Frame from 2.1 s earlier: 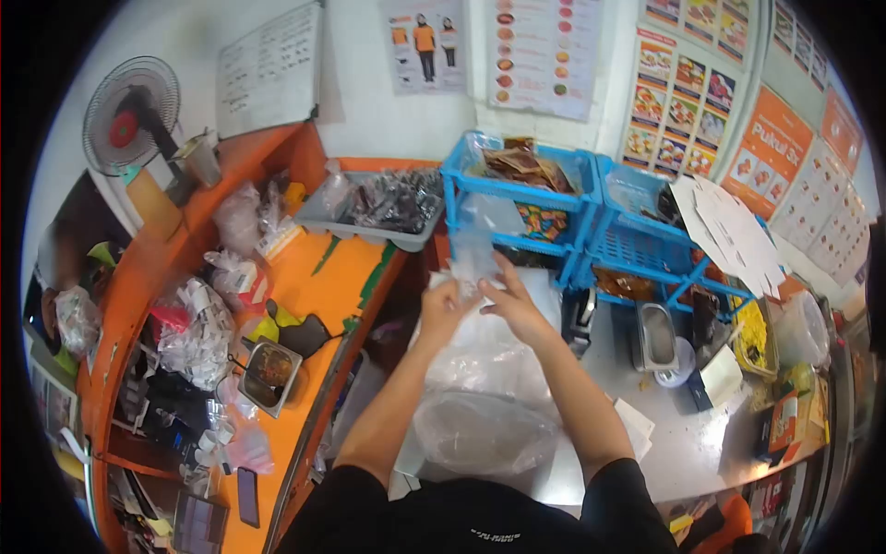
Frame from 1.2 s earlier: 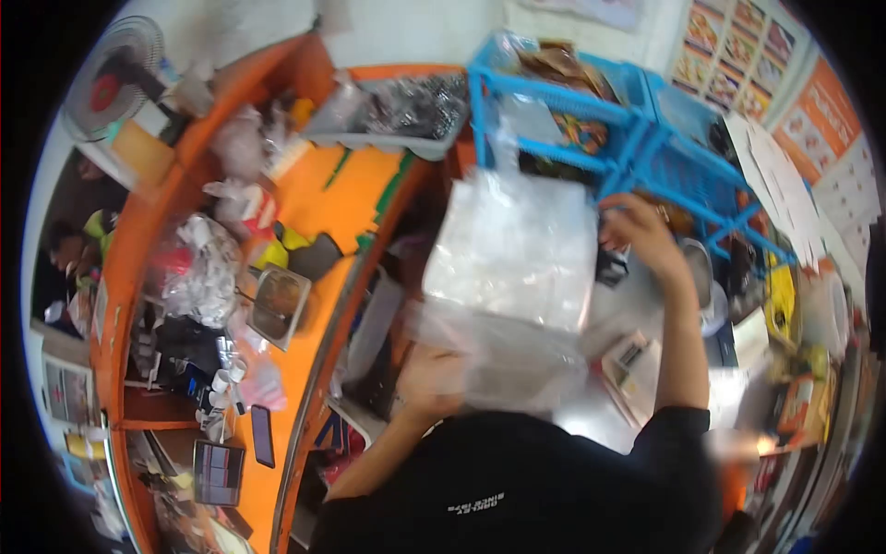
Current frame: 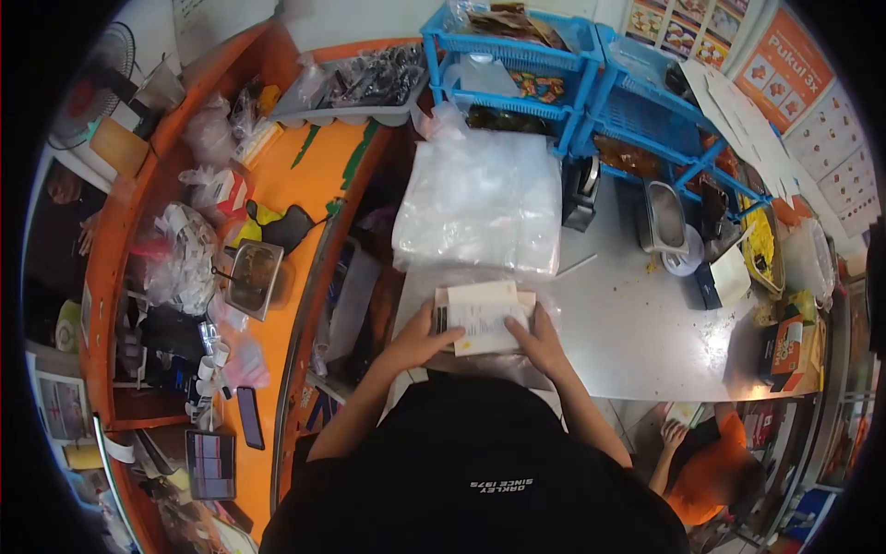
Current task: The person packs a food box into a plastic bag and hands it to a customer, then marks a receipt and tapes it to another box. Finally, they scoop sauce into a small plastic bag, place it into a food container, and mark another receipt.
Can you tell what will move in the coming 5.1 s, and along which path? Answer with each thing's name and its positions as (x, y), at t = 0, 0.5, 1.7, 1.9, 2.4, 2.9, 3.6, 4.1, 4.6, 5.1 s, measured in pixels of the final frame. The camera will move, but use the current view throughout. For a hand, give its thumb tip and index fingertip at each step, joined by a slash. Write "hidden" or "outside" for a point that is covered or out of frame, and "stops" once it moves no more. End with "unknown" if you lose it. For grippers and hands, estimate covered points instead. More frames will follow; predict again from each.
clear plastic carrier bag: (482, 330) (474, 311) (404, 385) (407, 368) (434, 282) (387, 246) (240, 435) (228, 368) (278, 407) (289, 418)
red food box with receipt attached: (485, 317) (479, 302) (420, 391) (423, 374) (429, 335) (434, 300) (253, 413) (230, 352) (280, 390) (289, 400)
left hand: (457, 328)/(437, 302) (428, 314)/(418, 309) (414, 374)/(403, 315) (437, 384)/(453, 287) (470, 355)/(492, 312) (361, 196)/(373, 187) (233, 425)/(229, 428) (225, 343)/(230, 355) (274, 403)/(275, 407) (285, 416)/(285, 420)
right hand: (514, 316)/(527, 297) (541, 313)/(548, 311) (451, 323)/(445, 314) (368, 396)/(378, 399) (382, 249)/(391, 258) (469, 257)/(455, 253) (346, 313)/(346, 326) (250, 193)/(250, 197) (236, 153)/(237, 141) (254, 152)/(256, 151)

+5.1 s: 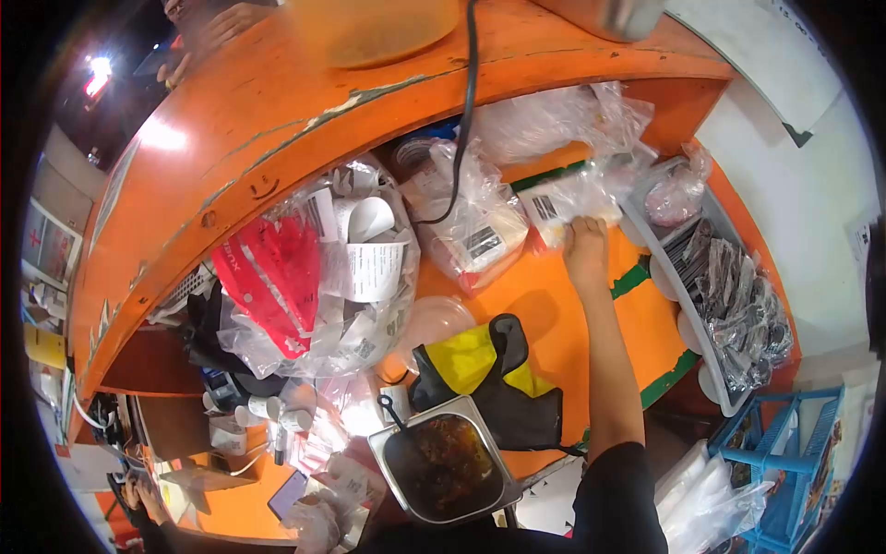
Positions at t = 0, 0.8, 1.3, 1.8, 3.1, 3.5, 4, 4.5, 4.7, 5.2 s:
clear plastic carrier bag: (332, 507) (345, 497) (343, 494) (339, 510) outside outside outside outside outside outside
red food box with receipt attached: (346, 496) (359, 488) (358, 487) (352, 492) outside outside outside outside outside outside
bagged yellow and white food box: (570, 205) (612, 287) stops
plastic-wrapped stack of clear cups: (554, 125) (551, 189) (560, 138) (621, 131) (641, 135) stops
left hand: (333, 510)/(327, 508) (339, 502)/(326, 489) (338, 496)/(329, 493) (325, 487)/(330, 497) outside outside outside outside outside outside
right hand: (570, 224)/(573, 226) (550, 243)/(595, 218) (600, 120)/(607, 94) (637, 112)/(641, 73) outside outside outside outside outside outside

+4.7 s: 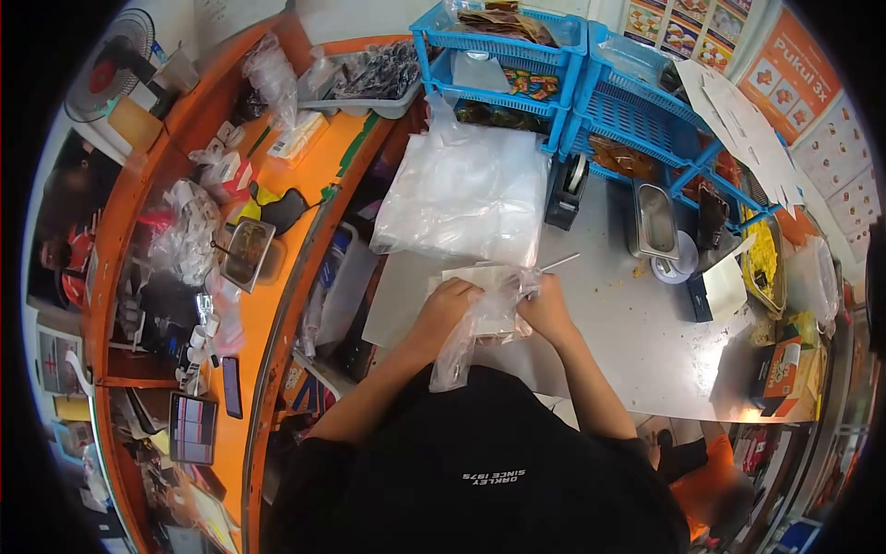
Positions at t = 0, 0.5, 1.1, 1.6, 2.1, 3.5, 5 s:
clear plastic carrier bag: (479, 312) (498, 305) (468, 288) (466, 291) (472, 296) (144, 323) hidden
red food box with receipt attached: (486, 303) (475, 298) (497, 303) (496, 305) (506, 308) (151, 342) hidden
left hand: (477, 312)/(477, 300) (478, 305)/(482, 293) (483, 299)/(487, 294) (483, 298)/(487, 293) (482, 303)/(484, 293) (189, 359)/(144, 349) (370, 311)/(361, 292)
right hand: (515, 298)/(507, 281) (499, 308)/(496, 298) (488, 318)/(490, 308) (496, 313)/(495, 311) (495, 310)/(497, 303) (139, 322)/(127, 289) (605, 331)/(608, 332)

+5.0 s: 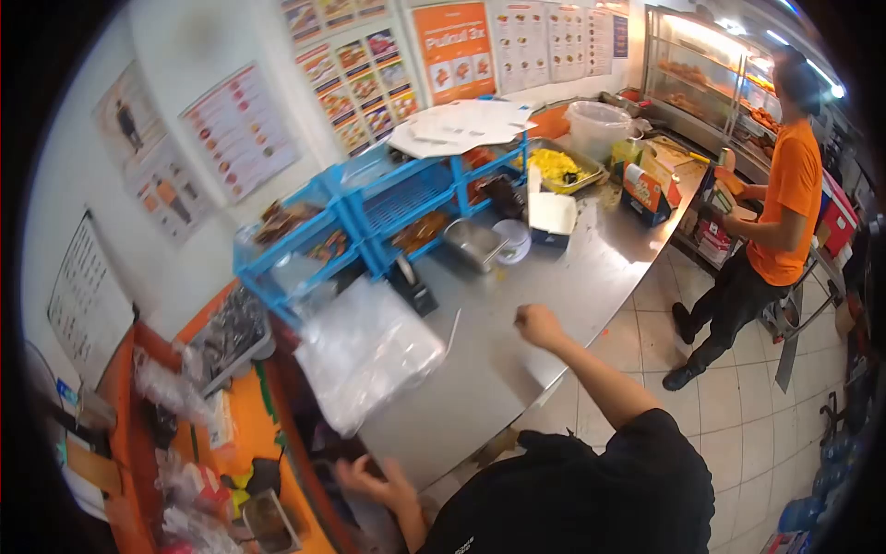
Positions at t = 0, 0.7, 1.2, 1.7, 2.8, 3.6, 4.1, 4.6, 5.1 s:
orange Mang Katsu food box: (648, 194) (642, 200) (560, 271) (547, 290) (523, 322) stops
white printed receipt: hidden (621, 176) (539, 226) (532, 181) (445, 413) (438, 407) (439, 400) (436, 399) (444, 391)
thin silver pen: (454, 330) (454, 330) (454, 330) (454, 330) (454, 330) (488, 359) (476, 381) (473, 392) (488, 385)
left hand: (383, 461)/(365, 458) (534, 307)/(529, 304) (506, 225)/(497, 246) (515, 216)/(518, 204) (440, 417)/(425, 405) (451, 415)/(427, 396) (456, 412)/(427, 392) stops
right hand: (518, 321)/(521, 319) (621, 200)/(623, 202) (573, 253)/(574, 257) (565, 253)/(567, 259) (474, 356)/(466, 351) (471, 350)/(465, 351) (448, 382)/(450, 388) (449, 396)/(456, 394) (462, 386)/(464, 384)

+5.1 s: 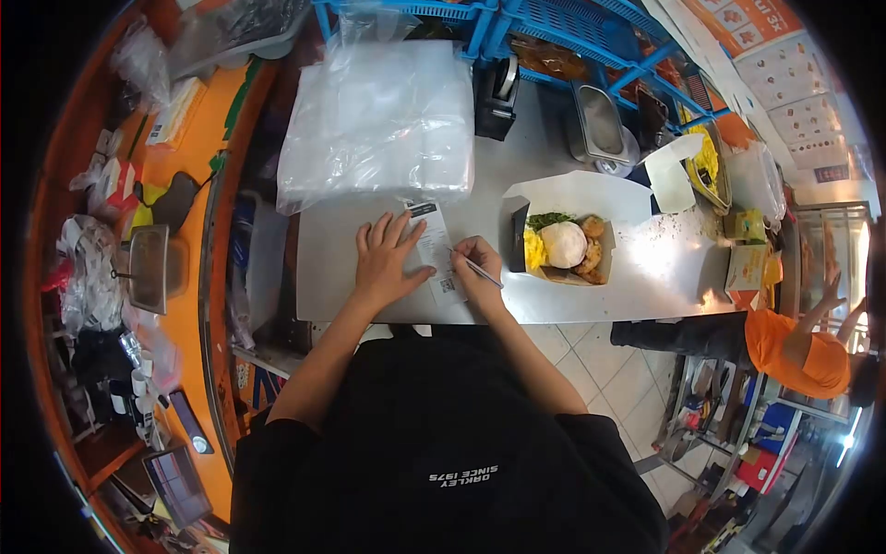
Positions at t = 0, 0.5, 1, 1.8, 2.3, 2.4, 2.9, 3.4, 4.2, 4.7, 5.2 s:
orange Mang Katsu food box: (565, 245) (565, 245) (565, 245) (565, 245) (566, 244) (568, 243) (550, 249) (550, 251) (524, 242) (528, 239) (535, 238)
thin silver pen: (478, 269) (477, 265) (468, 274) (465, 219) stops
left hand: (429, 268)/(422, 221) (431, 273)/(417, 220) (430, 272)/(417, 221) (442, 261)/(433, 216) (574, 164)/(585, 162) (574, 167)/(580, 169) (532, 236)/(512, 221) (541, 252)/(528, 227) (550, 271)/(543, 265) (549, 268)/(542, 265) (547, 270)/(556, 259)
right hand: (454, 250)/(458, 249) (444, 249)/(452, 254) (444, 255)/(453, 261) (520, 234)/(524, 213) (643, 198)/(642, 193) (642, 203)/(642, 201) (607, 257)/(621, 240) (602, 268)/(609, 243) (506, 102)/(502, 109) (551, 145)/(552, 145) (556, 270)/(593, 246)

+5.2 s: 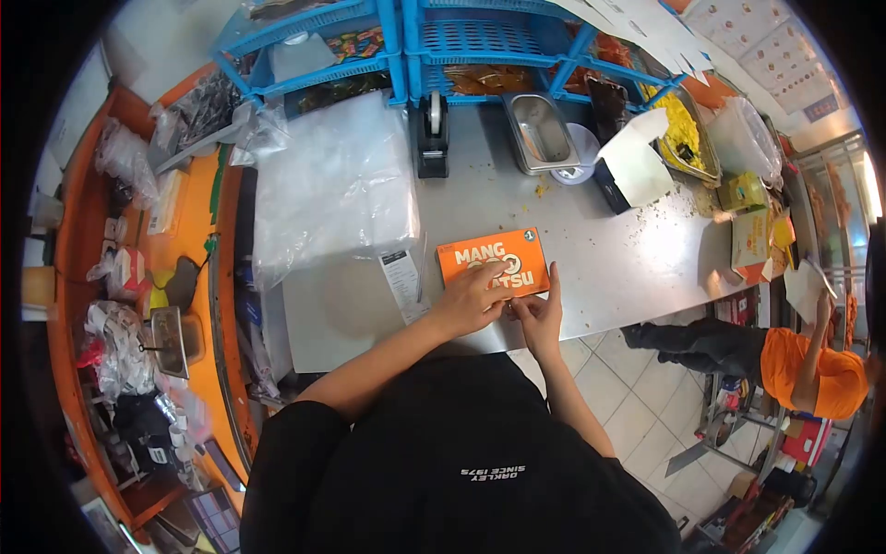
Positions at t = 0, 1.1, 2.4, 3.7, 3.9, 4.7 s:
orange Mang Katsu food box: (493, 267) (492, 268) (492, 268) (523, 261) (508, 266) (447, 309)
white printed receipt: (404, 284) (381, 317) (498, 288) (518, 257) (498, 263) hidden
left hand: (501, 300)/(507, 288) (375, 285)/(369, 278) (439, 268)/(441, 274) (549, 296)/(582, 243) (526, 298)/(561, 257) (359, 416)/(355, 400)
right hand: (515, 297)/(553, 263) (445, 154)/(456, 149) (530, 292)/(516, 239) (567, 264)/(577, 275) (566, 240)/(581, 241) (330, 182)/(342, 161)

